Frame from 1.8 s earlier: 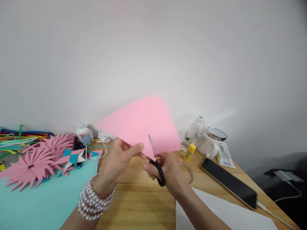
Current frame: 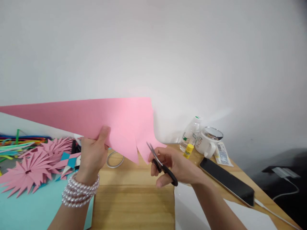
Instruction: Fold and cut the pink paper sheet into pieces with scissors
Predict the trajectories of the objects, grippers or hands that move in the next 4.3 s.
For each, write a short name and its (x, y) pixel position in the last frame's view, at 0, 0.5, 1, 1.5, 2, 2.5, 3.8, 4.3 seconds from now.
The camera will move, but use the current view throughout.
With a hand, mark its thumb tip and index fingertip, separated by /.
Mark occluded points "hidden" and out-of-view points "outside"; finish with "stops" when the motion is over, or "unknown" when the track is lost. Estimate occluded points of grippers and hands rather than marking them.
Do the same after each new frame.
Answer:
folded pink paper sheet: (103, 119) (100, 118) (101, 120) (100, 121) (103, 120) (108, 123) (115, 123) (105, 118)
black-handled scissors: (158, 162) (147, 163) (145, 164) (147, 159) (149, 157) (151, 157) (154, 162) (155, 156)
right hand: (157, 189)/(152, 164) (151, 175)/(141, 170) (142, 179)/(141, 168) (139, 169)/(137, 164) (140, 172)/(144, 155) (146, 168)/(142, 159) (153, 185)/(144, 166) (145, 172)/(143, 160)

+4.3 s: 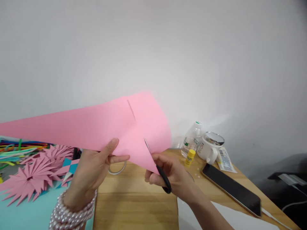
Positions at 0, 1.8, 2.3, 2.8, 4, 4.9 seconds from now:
right hand: (147, 182)/(145, 169) (149, 177)/(152, 173) (147, 181)/(149, 163) (148, 178)/(146, 165) (144, 186)/(146, 171) (144, 186)/(149, 173)

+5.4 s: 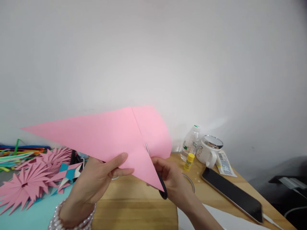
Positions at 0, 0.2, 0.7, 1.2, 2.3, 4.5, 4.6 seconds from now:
folded pink paper sheet: (111, 136) (112, 136) (112, 137) (114, 137) (115, 138) (117, 140) (117, 140)
left hand: (130, 153)/(127, 145) (131, 154)/(127, 144) (130, 154)/(125, 150) (132, 156)/(127, 148) (134, 157)/(128, 141) (131, 154)/(130, 150) (131, 154)/(131, 151)
right hand: (142, 191)/(143, 171) (142, 189)/(144, 174) (142, 188)/(147, 177) (142, 189)/(146, 171) (141, 188)/(145, 171) (141, 183)/(147, 166) (141, 183)/(146, 166)

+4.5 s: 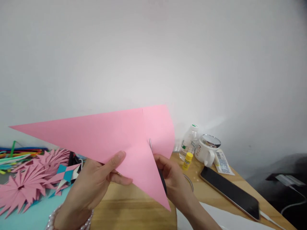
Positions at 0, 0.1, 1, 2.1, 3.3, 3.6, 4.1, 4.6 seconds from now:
folded pink paper sheet: (116, 140) (116, 140) (118, 140) hidden (122, 148) (123, 148) (123, 148) (129, 151)
right hand: (142, 184)/(146, 166) (142, 184)/(146, 167) (141, 182)/(148, 168) (141, 180)/(150, 168) (141, 182)/(145, 166) (142, 179)/(147, 167) (143, 179)/(150, 169) (146, 168)/(149, 161)

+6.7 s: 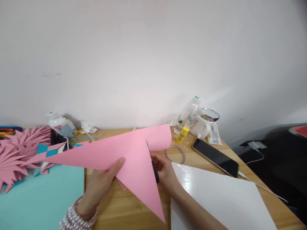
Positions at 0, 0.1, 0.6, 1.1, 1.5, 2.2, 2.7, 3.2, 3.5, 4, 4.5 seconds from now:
folded pink paper sheet: hidden (126, 158) (127, 160) (127, 161) (126, 160) (129, 162) (129, 162) (132, 164) stops
right hand: (142, 171)/(143, 159) (142, 171)/(144, 160) (143, 172)/(144, 162) (143, 171)/(144, 161) (143, 171)/(145, 162) (145, 169)/(156, 162) (145, 170)/(155, 162) (146, 169)/(159, 161) (147, 168)/(161, 162) stops

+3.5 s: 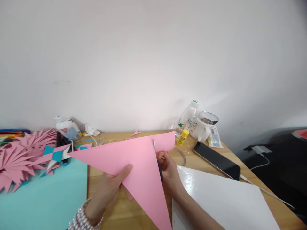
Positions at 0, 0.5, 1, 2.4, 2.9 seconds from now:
folded pink paper sheet: (134, 164) (134, 164) (134, 165) (119, 155) (118, 151)
pink paper strip: hidden (163, 141) (164, 142) (152, 145) (154, 156)
black-handled scissors: (158, 162) (158, 162) (158, 161) (153, 162) (136, 196)
left hand: (134, 167)/(134, 169) (134, 167)/(134, 169) (135, 167)/(134, 169) (120, 158)/(117, 162) (118, 156)/(113, 152)
right hand: (148, 169)/(161, 163) (148, 169)/(162, 163) (149, 168)/(163, 163) (146, 168)/(154, 161) (143, 200)/(136, 194)

